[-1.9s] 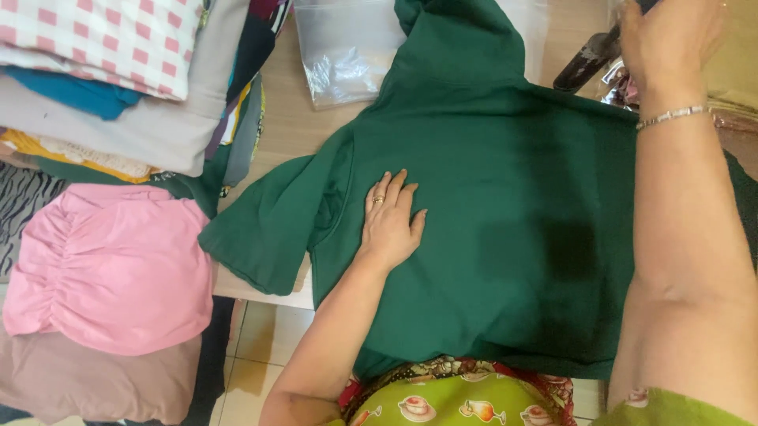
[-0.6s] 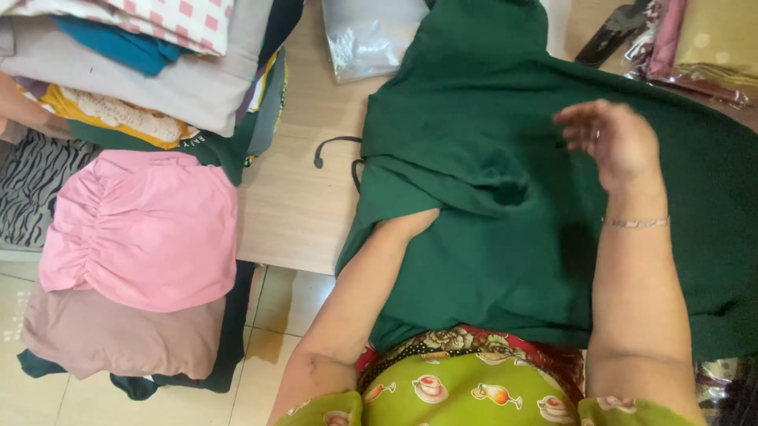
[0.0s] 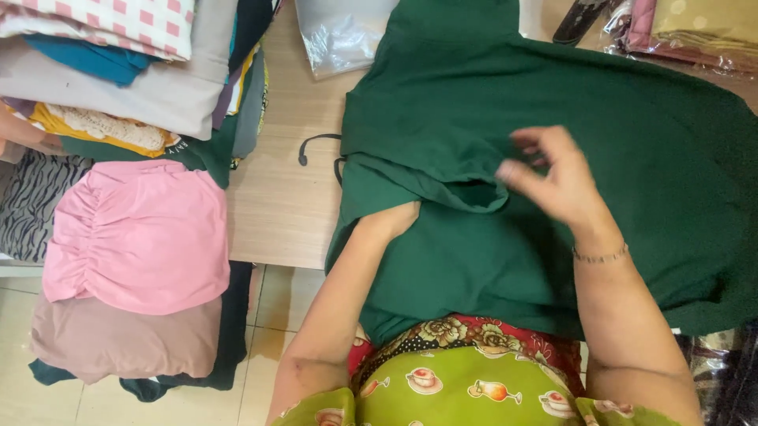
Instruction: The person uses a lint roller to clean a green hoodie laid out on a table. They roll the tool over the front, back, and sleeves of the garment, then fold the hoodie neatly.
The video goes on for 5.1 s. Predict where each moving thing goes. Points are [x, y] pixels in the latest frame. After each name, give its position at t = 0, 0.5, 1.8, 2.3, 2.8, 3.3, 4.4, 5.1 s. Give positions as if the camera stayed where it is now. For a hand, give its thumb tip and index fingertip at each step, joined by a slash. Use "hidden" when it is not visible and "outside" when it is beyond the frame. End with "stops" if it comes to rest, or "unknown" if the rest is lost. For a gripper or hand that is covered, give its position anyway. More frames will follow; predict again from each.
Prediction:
left hand: [437, 217]/[428, 191] [411, 227]/[400, 207] [432, 195]/[428, 172] [445, 219]/[441, 184] [451, 221]/[451, 176] [451, 209]/[447, 184] [445, 216]/[452, 179] [423, 181]/[404, 159]
right hand: [503, 170]/[515, 136] [540, 117]/[538, 118] [490, 170]/[489, 172] [471, 190]/[467, 172] [508, 149]/[514, 149] [483, 190]/[479, 185] [507, 157]/[506, 163] [450, 243]/[454, 200]

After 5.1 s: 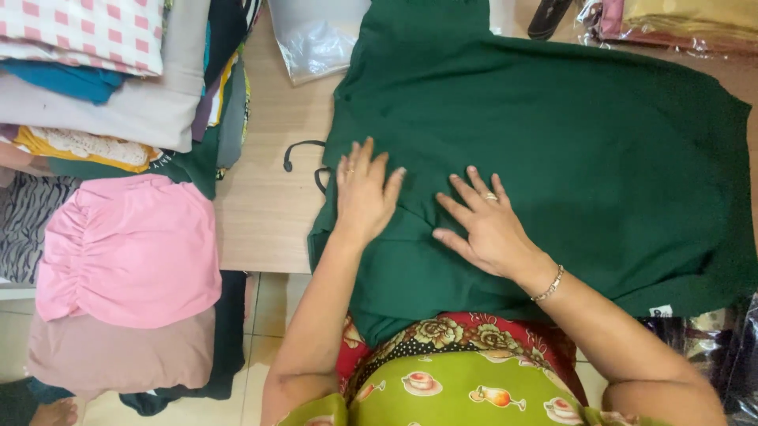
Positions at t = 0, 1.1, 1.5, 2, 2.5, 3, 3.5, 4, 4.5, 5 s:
left hand: [406, 174]/[386, 153] [352, 154]/[335, 128] [355, 175]/[326, 134] [354, 180]/[328, 135] [365, 175]/[357, 145] [399, 180]/[386, 150] [398, 182]/[397, 155] [423, 158]/[411, 125] [414, 163]/[396, 132] [366, 133]/[350, 141]
right hand: [435, 235]/[437, 192] [457, 197]/[484, 168] [467, 201]/[477, 194] [494, 195]/[486, 188] [490, 193]/[495, 184] [501, 129]/[503, 137] [459, 219]/[445, 180] [453, 200]/[459, 156] [522, 188]/[534, 159] [618, 166]/[655, 144]

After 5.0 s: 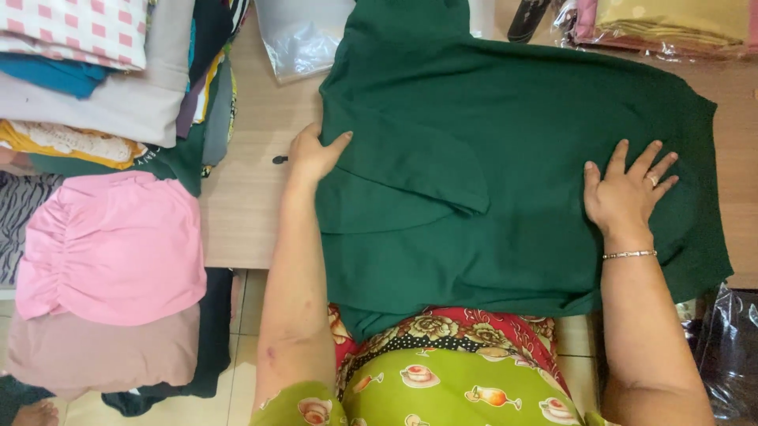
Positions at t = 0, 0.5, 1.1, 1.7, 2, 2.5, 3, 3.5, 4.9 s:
dark green hoodie: [503, 172] [501, 171] [496, 171] [495, 176] [495, 176] [496, 171] [499, 170] [497, 170] [470, 167]
left hand: [349, 132]/[334, 141] [295, 173]/[288, 187] [228, 117]/[226, 144] [374, 160]/[373, 152] [336, 129]/[346, 112] [367, 162]/[351, 129] [380, 167]/[373, 134] [382, 167]/[375, 138] [353, 136]/[322, 108]
right hand: [592, 164]/[626, 143] [591, 164]/[626, 143] [590, 162]/[625, 142] [359, 195]/[366, 123] [372, 152]/[370, 149] [430, 138]/[423, 134] [531, 155]/[524, 148] [495, 195]/[495, 185] [486, 163]/[511, 131]

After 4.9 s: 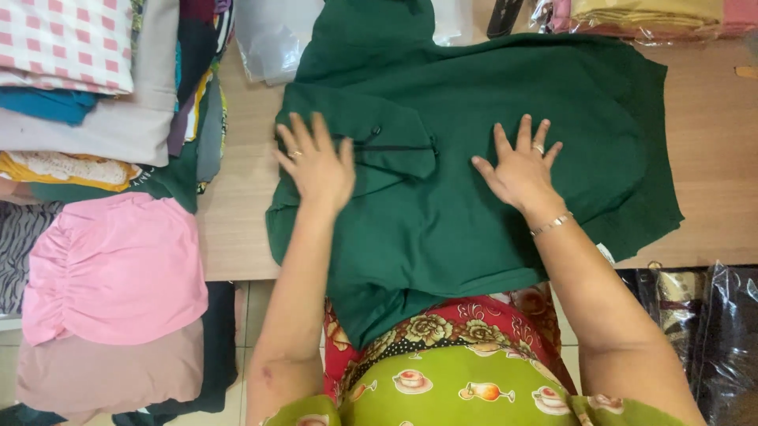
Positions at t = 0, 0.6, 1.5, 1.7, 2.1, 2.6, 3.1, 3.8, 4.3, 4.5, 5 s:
dark green hoodie: [462, 166] [471, 169] [470, 154] [472, 150] [466, 169] [463, 139] [465, 146] [450, 151] stops
left hand: [345, 145]/[312, 120] [372, 186]/[353, 153] [331, 171]/[361, 191] [342, 176]/[361, 187] [341, 179]/[366, 204] [302, 157]/[310, 162] [295, 164]/[286, 157] [254, 166]/[255, 164] [258, 163]/[258, 163] [261, 162]/[263, 160] [268, 168]/[273, 168]
right hand: [478, 161]/[501, 128] [490, 266]/[498, 223] [465, 192]/[460, 173] [409, 266]/[434, 265] [396, 305]/[418, 312] [422, 97]/[418, 92] [502, 227]/[533, 219] [590, 232]/[591, 215] [631, 216]/[632, 201] [637, 177]/[648, 168] [678, 179]/[697, 169]

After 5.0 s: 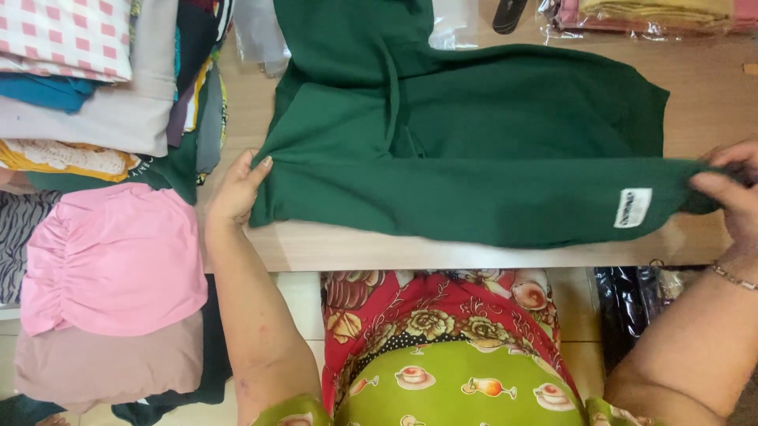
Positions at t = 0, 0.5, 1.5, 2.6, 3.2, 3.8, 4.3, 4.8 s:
left hand: [269, 157]/[274, 157] [274, 181]/[277, 180] [287, 184]/[284, 197] [390, 190]/[370, 150] [394, 190]/[374, 150] [375, 181]/[353, 170] [381, 184]/[361, 160] [344, 183]/[303, 168]
right hand: [687, 174]/[706, 164] [648, 155]/[665, 163] [691, 154]/[728, 154] [563, 185]/[604, 157] [387, 75]/[403, 52] [536, 107]/[535, 98] [379, 140]/[382, 117] [673, 84]/[691, 62]

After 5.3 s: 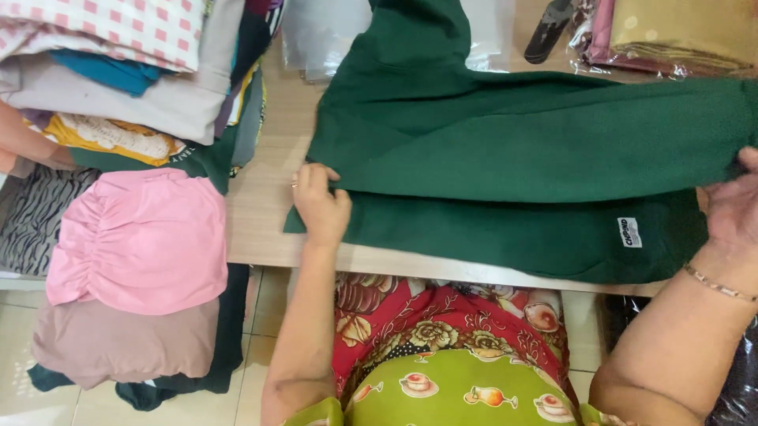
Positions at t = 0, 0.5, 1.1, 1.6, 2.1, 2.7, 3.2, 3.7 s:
dark green hoodie: [497, 166] [488, 162] [494, 165] [493, 164] [485, 150] [480, 134] stops
black lint roller: [555, 18] [555, 18] [555, 18] [555, 18] [555, 18] [573, 17] [491, 143] [461, 166]
left hand: [335, 199]/[333, 183] [322, 197]/[328, 186] [451, 190]/[443, 155] [382, 172]/[362, 163] [391, 137]/[384, 125] [392, 75]/[382, 77] [420, 110]/[419, 91] [418, 94]/[414, 90]
right hand: [735, 155]/[732, 150] [673, 222]/[685, 237] [479, 214]/[497, 174] [488, 205]/[501, 177] [499, 95]/[500, 87] outside [513, 157]/[520, 154] [489, 171]/[494, 166]

